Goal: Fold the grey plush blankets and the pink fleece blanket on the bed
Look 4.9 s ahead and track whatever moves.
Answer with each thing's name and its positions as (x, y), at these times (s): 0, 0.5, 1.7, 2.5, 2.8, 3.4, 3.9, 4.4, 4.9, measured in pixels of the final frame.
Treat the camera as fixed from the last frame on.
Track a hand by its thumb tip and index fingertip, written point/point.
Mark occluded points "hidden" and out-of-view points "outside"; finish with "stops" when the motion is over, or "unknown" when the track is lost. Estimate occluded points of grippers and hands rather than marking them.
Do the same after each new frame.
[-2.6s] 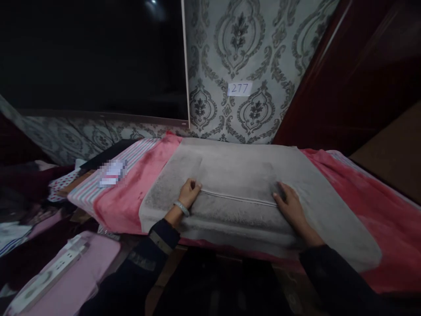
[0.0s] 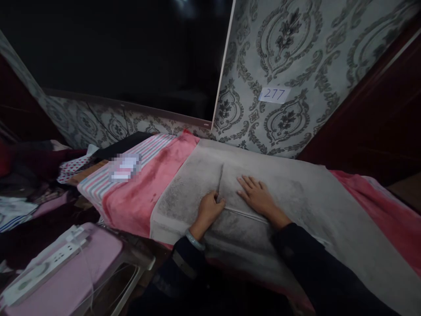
grey plush blanket: (262, 206) (257, 203) (256, 198) (253, 202) (256, 198) (246, 204) (245, 174) (287, 187) (257, 216)
left hand: (223, 200)/(220, 201) (222, 196)/(219, 199) (244, 190)/(241, 177) (235, 187)/(226, 188) unknown
right hand: (237, 191)/(236, 179) (296, 200)/(296, 187) (276, 184)/(275, 177) (290, 203)/(289, 190) (287, 195)/(282, 182) (258, 169)/(249, 143) (287, 151)/(277, 141) (335, 221)/(326, 208) (309, 206)/(304, 195)

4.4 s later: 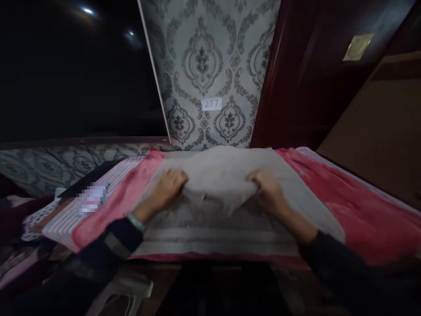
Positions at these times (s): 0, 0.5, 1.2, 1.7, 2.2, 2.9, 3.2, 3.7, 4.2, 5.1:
grey plush blanket: (222, 177) (217, 207) (217, 207) (227, 199) (230, 205) stops
left hand: (183, 187)/(187, 184) (177, 212)/(173, 206) (188, 205)/(183, 199) (193, 203)/(189, 197) (193, 208)/(190, 196) (193, 206)/(190, 197) (193, 206)/(189, 198) (195, 204)/(191, 197) (195, 202)/(192, 196) (196, 200)/(193, 193)
right hand: (252, 191)/(245, 184) (253, 186)/(250, 178) (236, 176)/(238, 178) (242, 164)/(243, 161) (205, 209)/(202, 201) (206, 211)/(201, 203) (207, 204)/(202, 203) (206, 208)/(200, 204) (210, 201)/(204, 197) (204, 222)/(202, 202)

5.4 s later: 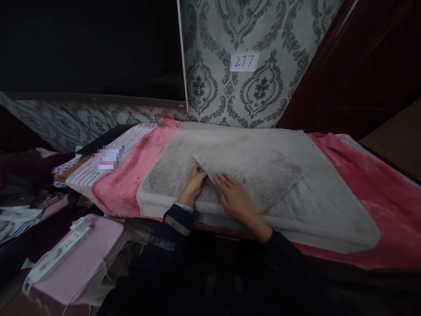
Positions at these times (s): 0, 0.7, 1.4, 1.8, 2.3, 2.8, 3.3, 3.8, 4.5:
left hand: (210, 174)/(205, 166) (210, 173)/(204, 164) (209, 174)/(205, 166) (207, 174)/(204, 167) (210, 168)/(200, 160) (218, 167)/(216, 152) (223, 174)/(222, 162) (236, 163)/(240, 153) (241, 167)/(242, 153)
right hand: (223, 195)/(214, 178) (230, 169)/(228, 158) (269, 151)/(271, 154) (271, 152)/(274, 156) unknown

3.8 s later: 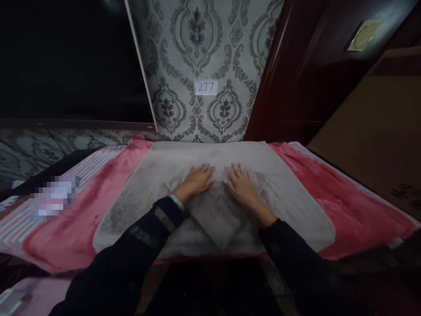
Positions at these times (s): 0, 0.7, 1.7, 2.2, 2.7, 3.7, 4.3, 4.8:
grey plush blanket: (219, 198) (219, 198) (219, 198) (216, 199) (218, 198) (220, 195) (218, 194) (204, 205)
left hand: (211, 182)/(213, 172) (216, 185)/(216, 170) (188, 188)/(188, 176) (169, 195)/(169, 186) (169, 206)/(169, 203) (187, 194)/(180, 186) (194, 195)/(181, 179) (169, 202)/(167, 185)
right hand: (224, 184)/(223, 172) (218, 170)/(217, 161) (212, 194)/(211, 181) (223, 237)/(215, 216) (235, 241)/(219, 219) (254, 224)/(261, 204) (259, 192)/(258, 185) (259, 195)/(260, 188)

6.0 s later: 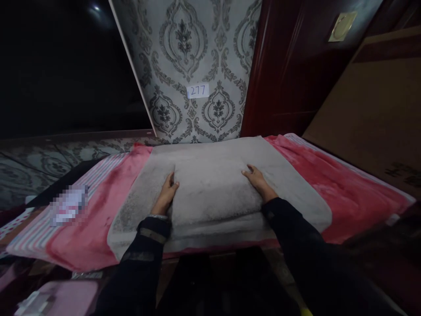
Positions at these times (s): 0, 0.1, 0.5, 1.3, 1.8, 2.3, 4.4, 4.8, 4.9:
grey plush blanket: (216, 188) (216, 188) (216, 187) (219, 188) (215, 191) (215, 191) (212, 189) (227, 182) (230, 193)
left hand: (180, 183)/(176, 172) (180, 183)/(174, 172) (181, 184)/(174, 170) (179, 187)/(179, 172) (173, 184)/(178, 174) (224, 180)/(223, 170) (179, 172)/(174, 175) unknown
right hand: (241, 172)/(245, 165) (241, 171)/(245, 165) (243, 175)/(246, 164) (241, 178)/(238, 167) (247, 186)/(243, 175) (228, 180)/(224, 170) (242, 164)/(244, 163) (266, 147)/(265, 137) (271, 169)/(270, 163)

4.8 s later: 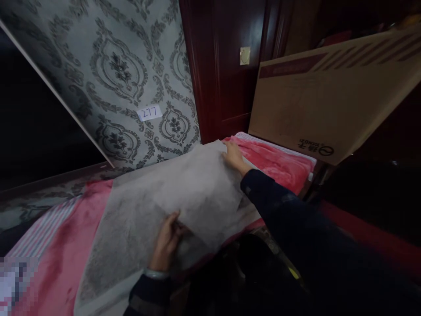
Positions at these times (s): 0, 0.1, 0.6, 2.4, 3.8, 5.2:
grey plush blanket: (201, 193) (205, 202) (208, 202) (175, 154) (197, 193) (195, 192)
right hand: (222, 154)/(219, 146) (230, 171)/(229, 165) (233, 220)/(222, 223) (217, 148)/(212, 145) (225, 187)/(226, 181) (218, 213)/(214, 213)

